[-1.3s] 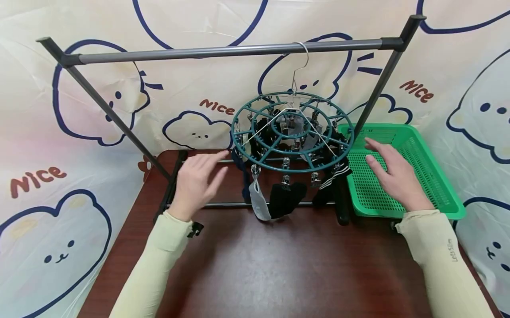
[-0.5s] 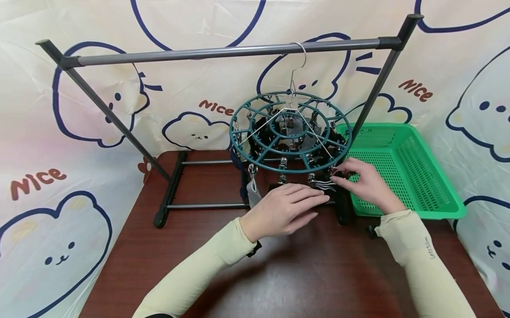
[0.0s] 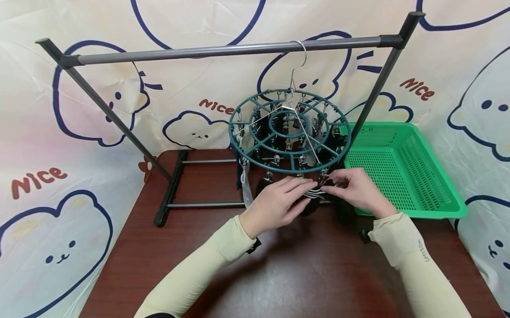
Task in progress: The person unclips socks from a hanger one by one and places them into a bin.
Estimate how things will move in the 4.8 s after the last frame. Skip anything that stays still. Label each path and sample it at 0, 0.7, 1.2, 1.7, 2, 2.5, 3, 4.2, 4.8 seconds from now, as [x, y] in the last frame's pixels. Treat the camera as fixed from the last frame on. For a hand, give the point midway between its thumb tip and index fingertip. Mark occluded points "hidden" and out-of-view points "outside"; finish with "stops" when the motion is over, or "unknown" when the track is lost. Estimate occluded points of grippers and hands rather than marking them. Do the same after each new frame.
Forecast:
black sock with white stripes: [312, 198] [291, 210] [283, 209] [281, 209] [281, 207] [282, 206] [280, 206] [282, 211] [285, 214]
left hand: [308, 193] [301, 184] [295, 184] [293, 184] [292, 183] [292, 183] [290, 185] [288, 183] [287, 181]
right hand: [319, 186] [296, 196] [289, 198] [286, 199] [286, 200] [286, 201] [285, 201] [290, 211] [292, 212]

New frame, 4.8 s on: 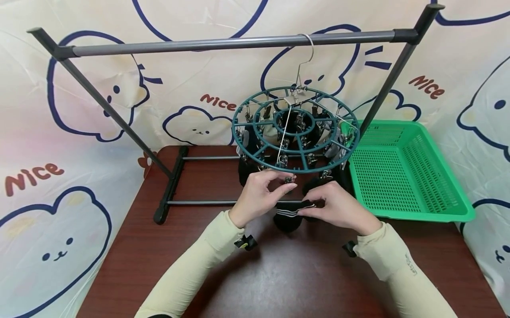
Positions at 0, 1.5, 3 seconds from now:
black sock with white stripes: [288, 216] [405, 145] [372, 143]
left hand: [290, 181] [274, 177] [259, 171]
right hand: [294, 213] [420, 132] [385, 139]

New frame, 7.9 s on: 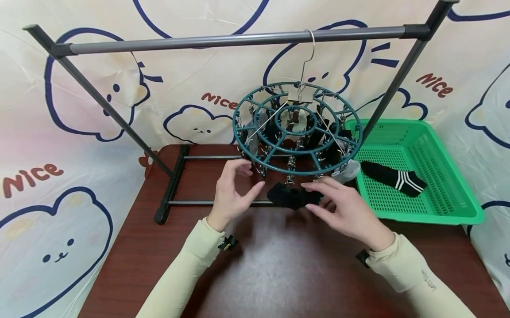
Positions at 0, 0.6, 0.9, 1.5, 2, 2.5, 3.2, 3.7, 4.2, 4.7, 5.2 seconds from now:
plain black sock: [287, 196] [285, 200] [282, 203] [276, 208] [277, 210] [277, 211] [277, 212] [278, 212] [276, 215] stops
left hand: [255, 174] [278, 186] [284, 187] [283, 184] [282, 185] [281, 184] [281, 188] [281, 188] [280, 186] stops
right hand: [300, 198] [282, 196] [279, 200] [270, 199] [271, 200] [271, 201] [272, 202] [271, 202] [271, 209] [273, 212] [275, 216]

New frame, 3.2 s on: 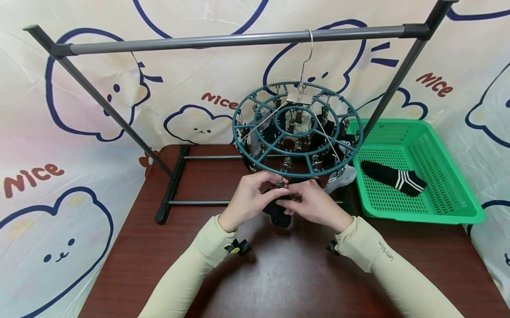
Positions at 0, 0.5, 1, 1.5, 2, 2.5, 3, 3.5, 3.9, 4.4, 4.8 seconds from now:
plain black sock: [277, 211] [278, 212] [276, 214] [276, 217] [276, 218] [287, 218] [314, 204] [353, 180] [382, 162] [413, 135] [414, 129]
left hand: [282, 187] [281, 187] [280, 185] [279, 185] [277, 184] [278, 183] [277, 183] [277, 182] [275, 182] stops
right hand: [272, 202] [271, 202] [271, 209] [273, 212] [275, 216] [286, 216] [317, 203] [354, 180] [386, 160] [417, 131] [416, 122]

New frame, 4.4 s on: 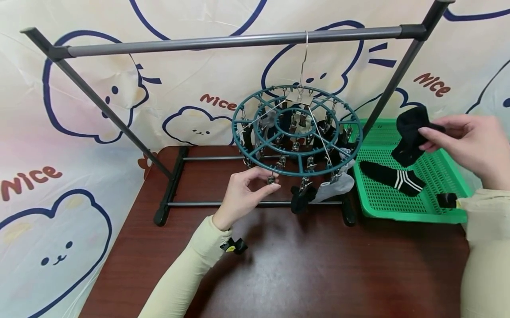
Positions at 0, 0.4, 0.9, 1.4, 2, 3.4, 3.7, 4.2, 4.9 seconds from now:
plain black sock: [412, 135] [412, 129] [405, 138] [394, 159] [385, 171] [381, 173] stops
left hand: [273, 182] [272, 182] [272, 182] [273, 182] [273, 182] [271, 180] [268, 179] [264, 175] [252, 169]
right hand: [415, 131] [415, 122] [405, 132] [393, 151] [385, 160] [386, 161] [388, 154] [374, 144] [296, 200]

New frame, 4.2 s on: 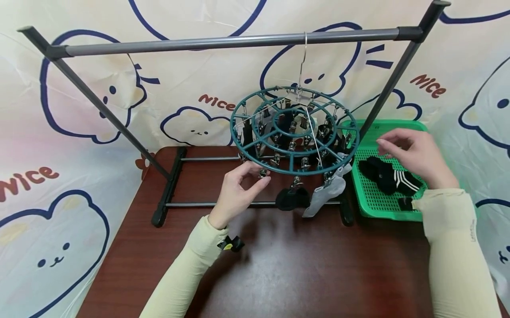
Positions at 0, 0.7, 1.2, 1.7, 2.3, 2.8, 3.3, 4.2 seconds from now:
plain black sock: [292, 198] [292, 198] [263, 191] [265, 198] [266, 199] stops
left hand: [263, 175] [251, 169] [247, 164] [249, 173] [266, 180] stops
right hand: [371, 144] [295, 200] [264, 192] stops

